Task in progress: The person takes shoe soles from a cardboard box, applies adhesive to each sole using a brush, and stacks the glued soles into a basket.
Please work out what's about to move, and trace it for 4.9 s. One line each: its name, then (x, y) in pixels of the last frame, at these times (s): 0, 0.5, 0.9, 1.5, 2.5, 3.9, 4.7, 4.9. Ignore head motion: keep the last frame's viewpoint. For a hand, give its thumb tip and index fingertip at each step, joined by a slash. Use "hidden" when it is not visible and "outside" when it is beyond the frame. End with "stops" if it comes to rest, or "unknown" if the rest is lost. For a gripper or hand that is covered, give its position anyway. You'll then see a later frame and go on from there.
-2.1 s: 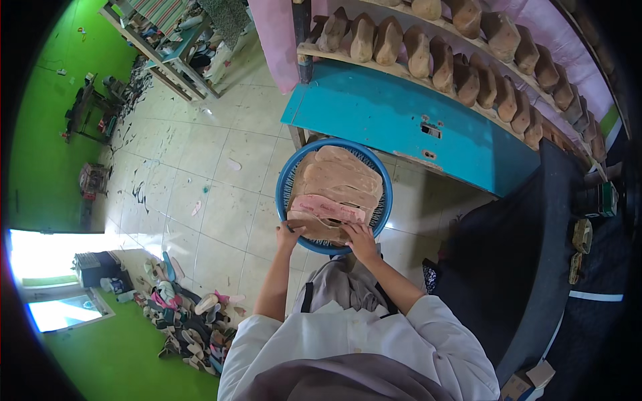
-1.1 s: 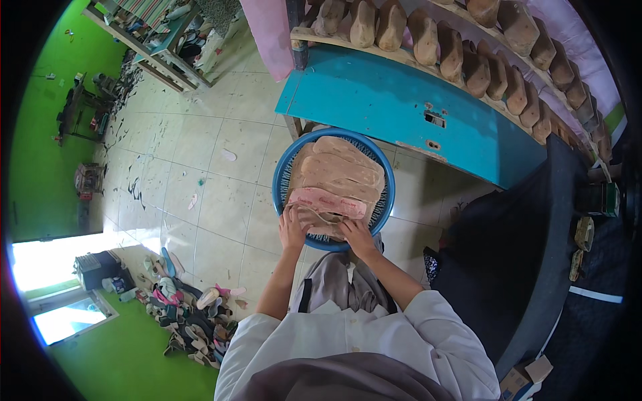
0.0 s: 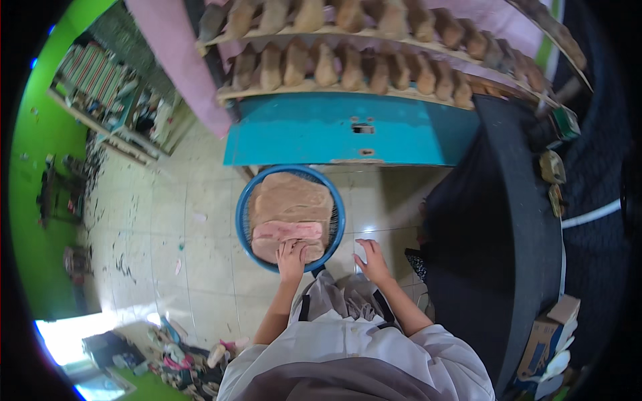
tan shoe sole with dark markings: hidden hidden (568, 339) (568, 350) (567, 358) (539, 213) stops
dark-handled glue brush: hidden (557, 201) (557, 201) (557, 201) (557, 201) (557, 201) (559, 215) (560, 219)
left hand: (306, 249)/(305, 246) (434, 254)/(432, 250) (511, 314)/(512, 311) (543, 319)/(549, 317) (535, 310)/(537, 309) (537, 209)/(536, 224) (536, 199)/(539, 219) unknown
right hand: (355, 256)/(359, 241) (460, 300)/(471, 291) (502, 349)/(510, 347) (549, 361)/(554, 360) (550, 371)/(550, 372) (555, 230)/(558, 230) (556, 215)/(561, 212) (557, 219)/(562, 216)

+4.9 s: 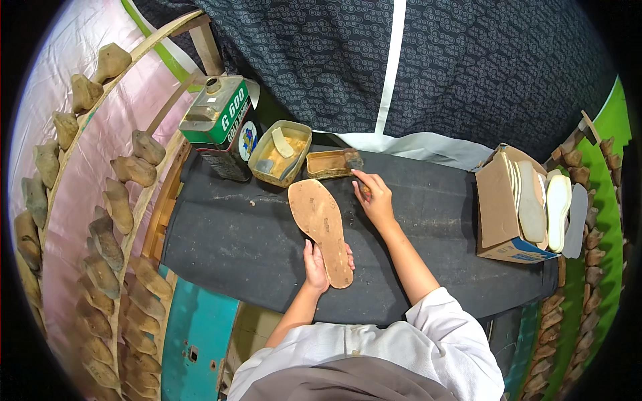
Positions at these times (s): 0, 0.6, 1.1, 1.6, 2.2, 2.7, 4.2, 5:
dark-handled glue brush: (359, 177) (333, 231) (331, 229) (325, 232) (332, 246) (334, 253) (355, 244) (340, 266)
right hand: (356, 184)/(356, 172) (337, 247)/(333, 234) (335, 243)/(327, 230) (336, 243)/(328, 230) (344, 258)/(331, 248) (347, 263)/(335, 255) (360, 254)/(355, 238) (363, 270)/(343, 267)

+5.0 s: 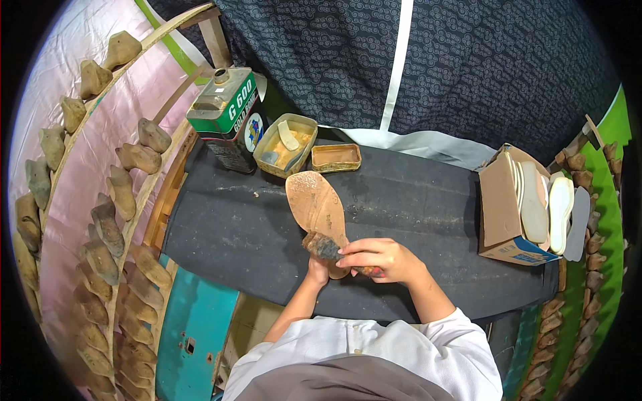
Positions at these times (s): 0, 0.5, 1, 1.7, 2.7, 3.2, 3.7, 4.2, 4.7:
tan shoe sole with dark markings: (321, 221) (322, 220) (321, 221) (320, 221) (319, 212) (320, 214) (308, 211) stops
dark-handled glue brush: (343, 257) (362, 231) (359, 236) (361, 219) (392, 229) (388, 228) (376, 249) (373, 250) (393, 244)
left hand: (312, 243)/(338, 237) (311, 239)/(342, 233) (309, 240)/(343, 235) (308, 239)/(339, 230) (302, 227)/(343, 222) (305, 230)/(345, 226) (297, 231)/(329, 219) (295, 224)/(329, 213) (293, 223)/(326, 210)
right hand: (366, 262)/(346, 257) (375, 248)/(360, 238) (374, 255)/(357, 249) (367, 237)/(360, 228) (395, 232)/(394, 224) (397, 235)/(395, 224) (378, 253)/(379, 247) (379, 254)/(379, 247) (388, 250)/(387, 241)

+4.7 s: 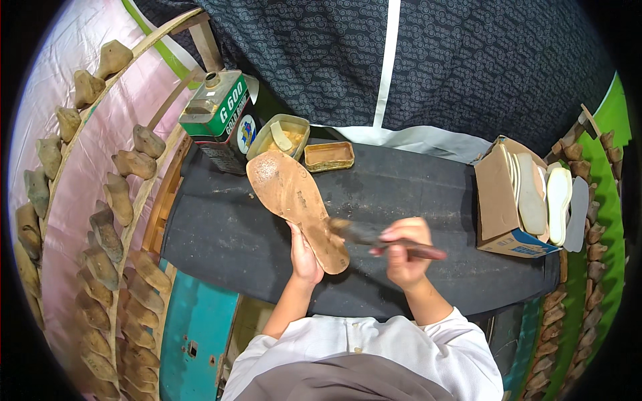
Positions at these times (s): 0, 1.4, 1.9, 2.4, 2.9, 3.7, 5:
tan shoe sole with dark markings: (300, 208) (303, 209) (297, 209) (294, 210) (300, 209) (306, 207) (279, 203)
dark-handled glue brush: (385, 241) (372, 242) (367, 254) (368, 260) (394, 222) (346, 264) (356, 277)
left hand: (285, 224)/(318, 209) (287, 221)/(319, 211) (282, 221)/(318, 214) (278, 220)/(315, 214) (284, 222)/(324, 219) (291, 223)/(335, 218) (265, 216)/(300, 199)
right hand: (380, 247)/(379, 238) (367, 250)/(369, 241) (360, 259)/(361, 250) (364, 262)/(366, 255) (394, 239)/(400, 227) (363, 281)/(353, 274) (363, 291)/(355, 284)

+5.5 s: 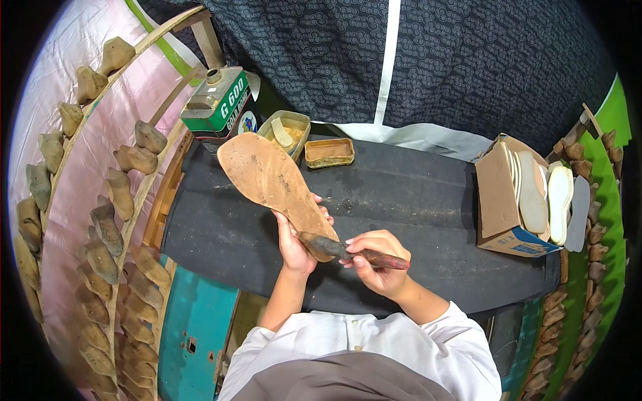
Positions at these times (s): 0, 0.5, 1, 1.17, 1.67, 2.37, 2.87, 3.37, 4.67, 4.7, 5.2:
tan shoe sole with dark markings: (281, 193) (282, 195) (279, 195) (280, 195) (281, 196) (282, 197) (288, 196) (290, 198) (327, 204) (327, 204) (331, 209)
dark-handled glue brush: (352, 253) (351, 251) (351, 252) (358, 257) (354, 258) (368, 253) (378, 235) (372, 263) (388, 249) (381, 253) (422, 185)
right hand: (360, 259)/(357, 249) (357, 260)/(356, 247) (361, 258)/(357, 248) (364, 260)/(360, 251) (358, 259)/(358, 249) (371, 256)/(368, 246) (377, 237)/(376, 230) (371, 262)/(370, 254) (387, 241)/(386, 233) (381, 251)/(379, 243) (417, 190)/(425, 181)

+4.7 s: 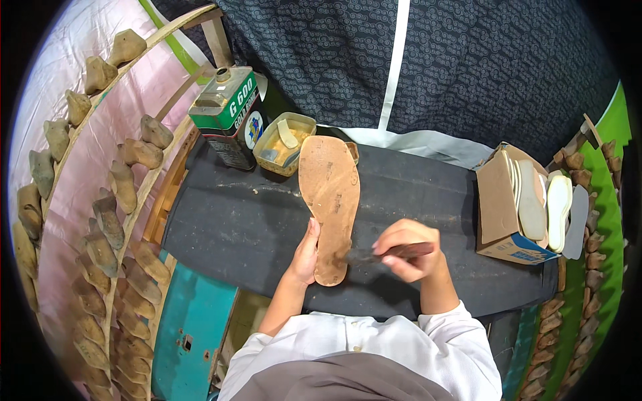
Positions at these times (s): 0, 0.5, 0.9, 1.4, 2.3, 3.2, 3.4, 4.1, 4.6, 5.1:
tan shoe sole with dark markings: (330, 206) (333, 211) (308, 220) (287, 227) (304, 292) outside outside outside outside outside
dark-handled glue brush: (383, 254) (425, 188) (359, 163) (332, 161) (332, 162) (332, 162) (332, 162) hidden hidden hidden
left hand: (306, 220)/(339, 218) (309, 225)/(334, 221) (287, 229)/(319, 231) (275, 239)/(296, 227) (303, 312)/(283, 294) outside outside outside outside outside
right hand: (383, 251)/(381, 243) (420, 193)/(427, 184) (357, 169)/(355, 158) (336, 166)/(332, 155) (355, 309)/(347, 278) outside outside outside outside outside

